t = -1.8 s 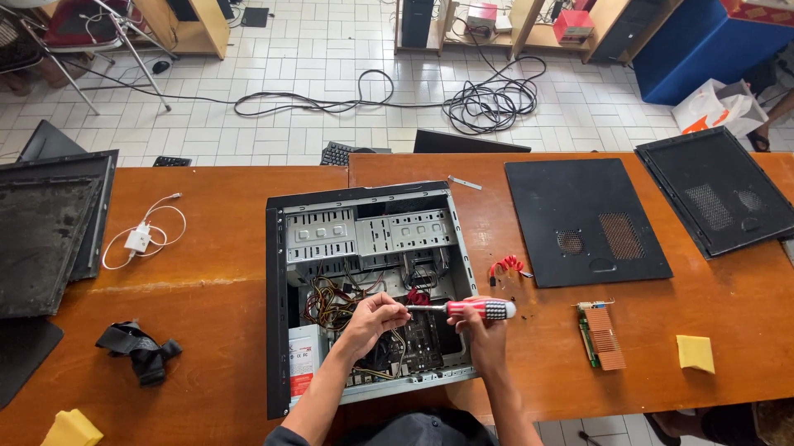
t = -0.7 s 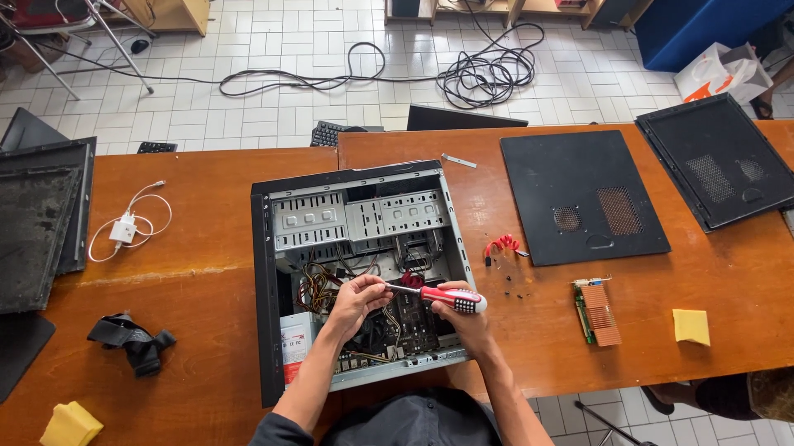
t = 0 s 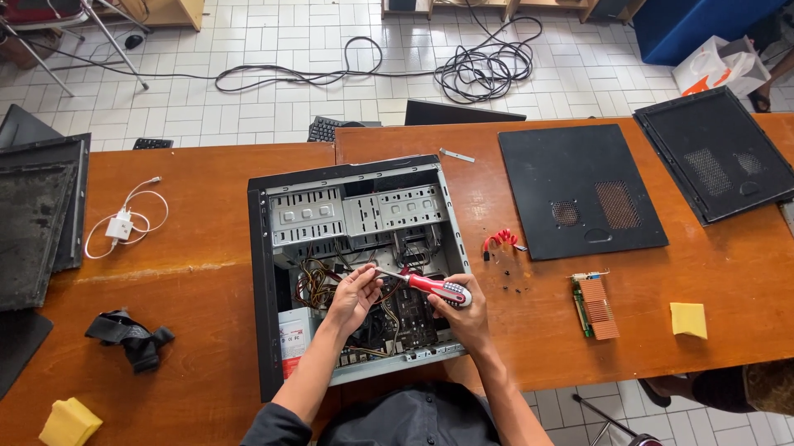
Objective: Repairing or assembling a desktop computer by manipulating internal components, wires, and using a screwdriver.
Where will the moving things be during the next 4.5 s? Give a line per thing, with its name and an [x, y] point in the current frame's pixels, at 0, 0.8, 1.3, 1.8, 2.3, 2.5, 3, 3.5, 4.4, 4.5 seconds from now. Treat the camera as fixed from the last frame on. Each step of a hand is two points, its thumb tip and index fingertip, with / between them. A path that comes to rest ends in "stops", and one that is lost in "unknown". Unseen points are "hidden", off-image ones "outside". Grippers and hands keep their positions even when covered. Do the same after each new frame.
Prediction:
red and white screwdriver: [429, 285] [477, 273] [485, 257] [476, 223] [472, 217] [471, 214] [461, 199] [454, 194] [442, 192] [443, 191]
left hand: [372, 270]/[374, 266] [423, 239]/[427, 236] [435, 256]/[437, 250] [452, 280]/[438, 241] stops
right hand: [428, 298]/[445, 280] [483, 285]/[504, 276] [489, 265]/[510, 259] [473, 225]/[495, 221] [468, 219]/[489, 212] [464, 216]/[486, 208] [458, 200]/[472, 176] [457, 186]/[470, 175] [440, 181]/[450, 163] [441, 182]/[453, 162]

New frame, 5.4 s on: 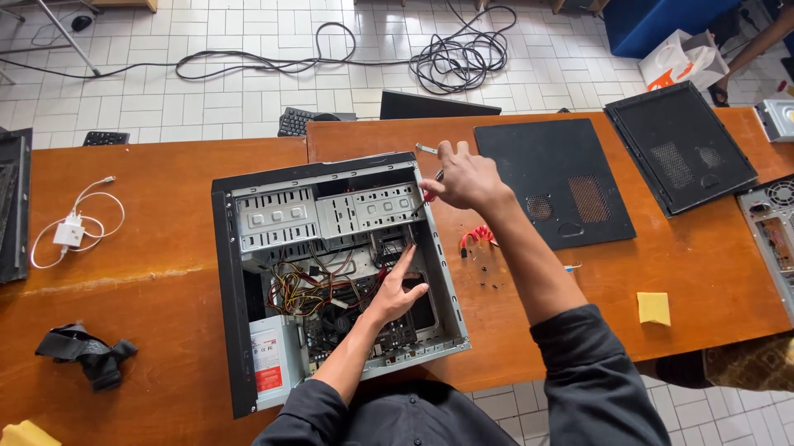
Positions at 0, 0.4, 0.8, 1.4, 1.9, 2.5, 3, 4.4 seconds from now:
right hand: [421, 182]/[443, 159] [414, 172]/[434, 164] [420, 184]/[444, 178] [413, 191]/[432, 170] [417, 186]/[443, 172] [426, 198]/[426, 174] [422, 202]/[422, 170] [421, 197]/[436, 180]

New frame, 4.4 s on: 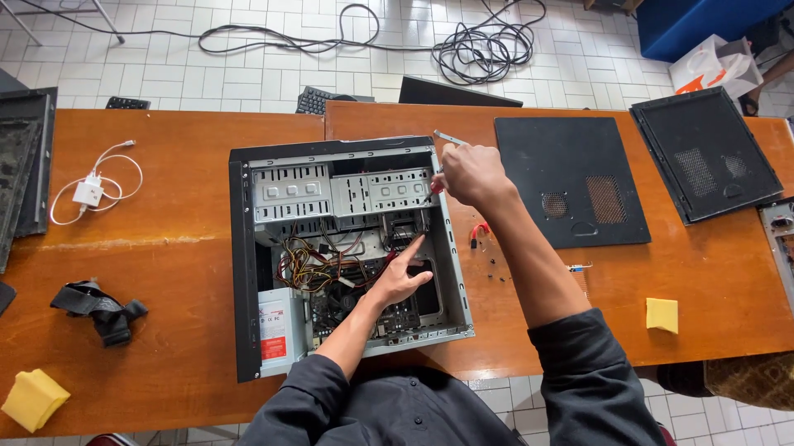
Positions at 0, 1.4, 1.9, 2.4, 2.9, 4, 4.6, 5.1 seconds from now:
right hand: [436, 181]/[453, 165] [434, 163]/[463, 169] [427, 179]/[454, 170] [446, 185]/[453, 166] [434, 171]/[453, 164] [437, 170]/[465, 160] [437, 171]/[456, 159] [440, 182]/[452, 164]

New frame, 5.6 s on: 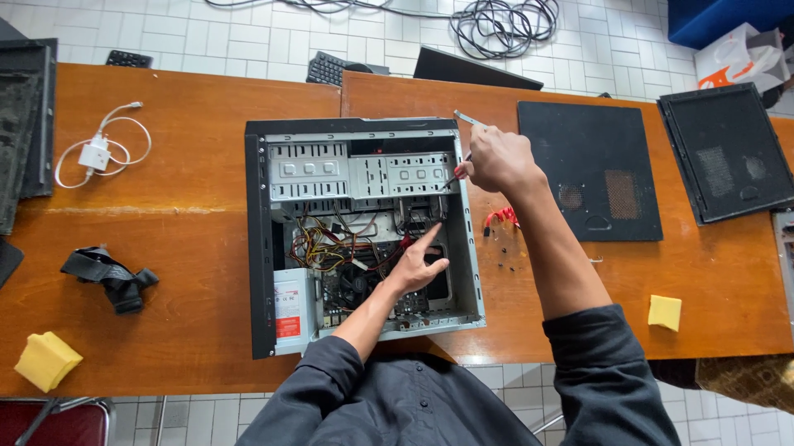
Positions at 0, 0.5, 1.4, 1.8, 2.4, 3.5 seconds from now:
red and white screwdriver: [462, 167] [457, 172] [456, 176] [464, 152] [464, 145] [463, 140]
right hand: [461, 169]/[480, 148] [457, 174]/[472, 149] [456, 179]/[466, 156] [468, 160]/[473, 139] [468, 149]/[475, 130] [462, 143]/[469, 126]

